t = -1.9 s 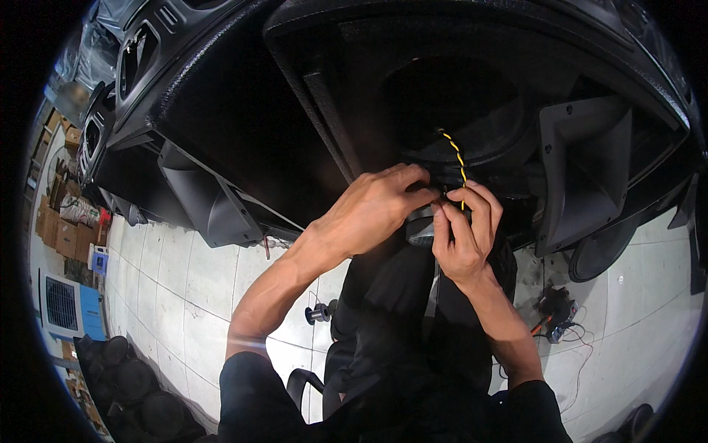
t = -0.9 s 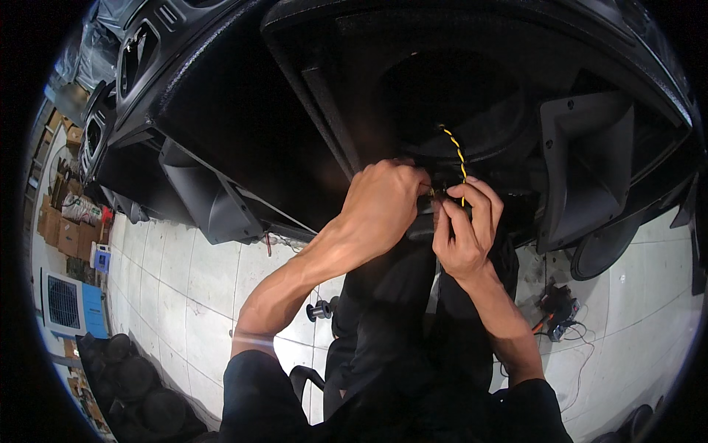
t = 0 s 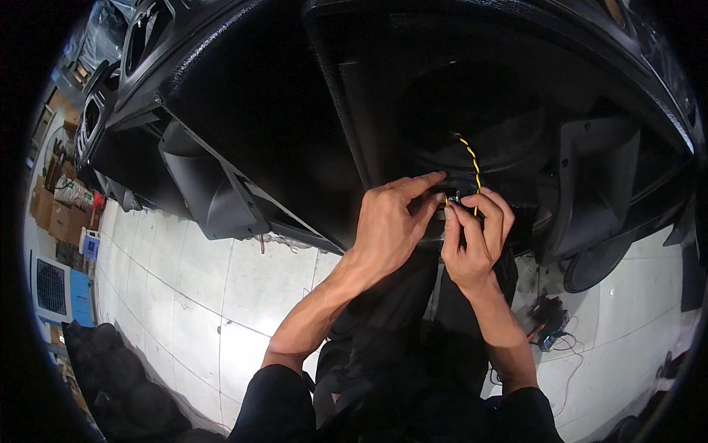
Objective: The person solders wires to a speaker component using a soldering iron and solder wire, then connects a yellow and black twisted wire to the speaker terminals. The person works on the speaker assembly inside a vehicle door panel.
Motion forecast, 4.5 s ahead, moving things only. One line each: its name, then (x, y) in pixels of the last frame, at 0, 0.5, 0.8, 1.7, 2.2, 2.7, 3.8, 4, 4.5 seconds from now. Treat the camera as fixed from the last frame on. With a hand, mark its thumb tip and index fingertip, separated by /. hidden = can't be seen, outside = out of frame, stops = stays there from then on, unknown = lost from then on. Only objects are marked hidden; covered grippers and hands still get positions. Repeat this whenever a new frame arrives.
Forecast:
blue spool of solder wire: (311, 311) (311, 311) (311, 311) (311, 311) (311, 311) (311, 311) (280, 312) (277, 300) (300, 295)
left hand: (435, 200)/(436, 181) (436, 199)/(436, 190) (433, 199)/(435, 189) (436, 199)/(437, 190) (438, 199)/(438, 192) (375, 233)/(372, 220) (286, 303)/(288, 301) (275, 293)/(278, 289) (298, 292)/(303, 283)
right hand: (451, 209)/(456, 206) (451, 210)/(457, 206) (453, 210)/(456, 207) (455, 219)/(466, 203) (508, 285)/(518, 270) (544, 321)/(550, 309) (544, 349)/(552, 340) (534, 357)/(542, 345) (529, 351)/(538, 334)

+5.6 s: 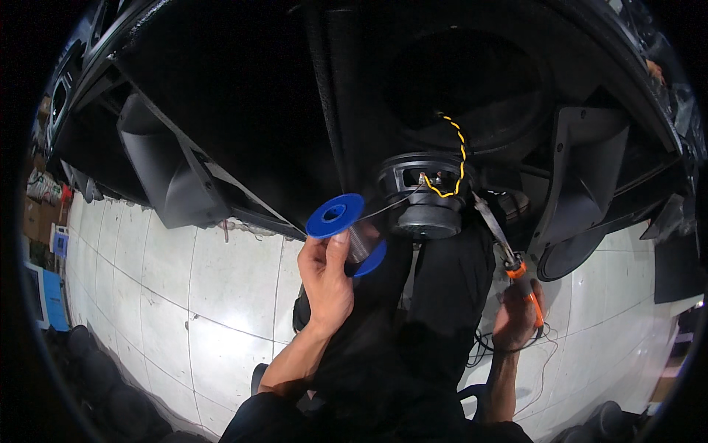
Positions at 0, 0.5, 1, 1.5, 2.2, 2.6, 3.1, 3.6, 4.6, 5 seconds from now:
blue spool of solder wire: (347, 235) (362, 217) (367, 212) (369, 210) (368, 208) (368, 207) (368, 205) (359, 209) (362, 206) (366, 205)
orange and grey soldering iron: (513, 266) (504, 243) (499, 240) stops
left hand: (338, 231)/(349, 213) (357, 218)/(367, 203) (363, 215)/(372, 202) (366, 213)/(374, 200) (368, 211)/(376, 198) (369, 210)/(376, 197) (371, 208)/(377, 195) (360, 213)/(367, 199) (372, 210)/(377, 199) (377, 211)/(381, 199)
right hand: (530, 303)/(523, 279) (526, 268)/(523, 249) (526, 267)/(518, 249) (526, 264)/(519, 248) (527, 261)/(517, 244) (523, 265)/(513, 257) (523, 267)/(510, 259) (522, 265)/(510, 256) (519, 262)/(516, 255) (520, 265)/(515, 255)

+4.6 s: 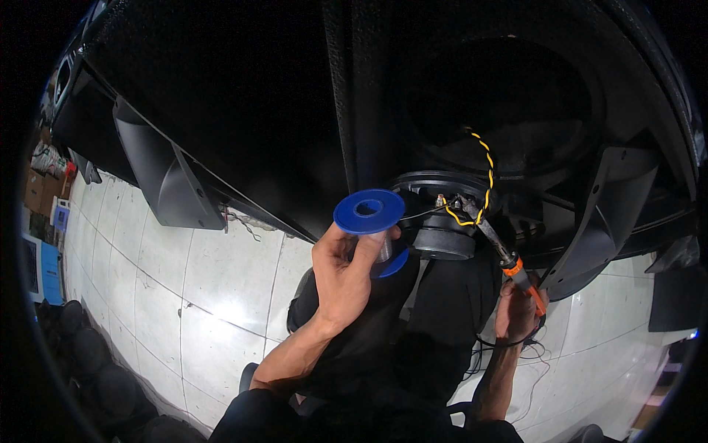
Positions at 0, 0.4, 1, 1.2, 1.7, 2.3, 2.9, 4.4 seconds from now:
blue spool of solder wire: (374, 230) (377, 230) (379, 227) (380, 225) (351, 234) (351, 240) (349, 245) (359, 242)
orange and grey soldering iron: (512, 267) (512, 267) (511, 266) (511, 266) (513, 265) (513, 264) (516, 266) (522, 335)
left hand: (383, 228)/(389, 214) (387, 230)/(393, 215) (391, 229)/(395, 214) (393, 228)/(395, 213) (349, 231)/(360, 216) (351, 238)/(361, 223) (351, 244)/(359, 228) (357, 237)/(369, 222)
right hand: (527, 290)/(524, 281) (528, 293)/(524, 281) (526, 297)/(525, 287) (529, 291)/(520, 282) (528, 291)/(525, 282) (533, 290)/(529, 277) (531, 295)/(531, 282) (522, 375)/(540, 357)

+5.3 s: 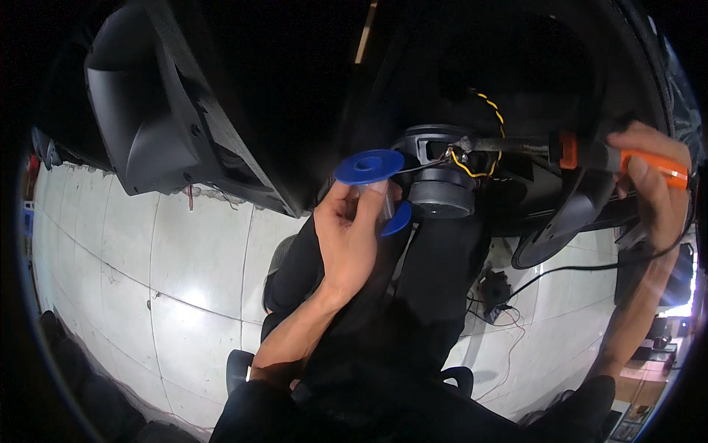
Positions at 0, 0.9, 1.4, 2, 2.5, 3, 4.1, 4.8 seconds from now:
blue spool of solder wire: (375, 190) (378, 188) (376, 186) (376, 186) (377, 188) (375, 189) (373, 192) (357, 196)
orange and grey soldering iron: (575, 152) (562, 144) (560, 145) (559, 156) (558, 166) (558, 165) (559, 167) (613, 230)
left hand: (379, 179)/(387, 167) (384, 179)/(390, 165) (382, 175)/(387, 162) (386, 183)/(387, 169) (388, 188)/(384, 175) (390, 191)/(385, 179) (387, 197)/(380, 181) (367, 199)/(364, 181)
right hand: (631, 163)/(607, 137) (617, 133)/(594, 126) (612, 137)/(590, 125) (607, 172)/(592, 145) (604, 194)/(594, 155) (610, 189)/(596, 151) (604, 188)/(601, 154) (654, 260)/(646, 237)

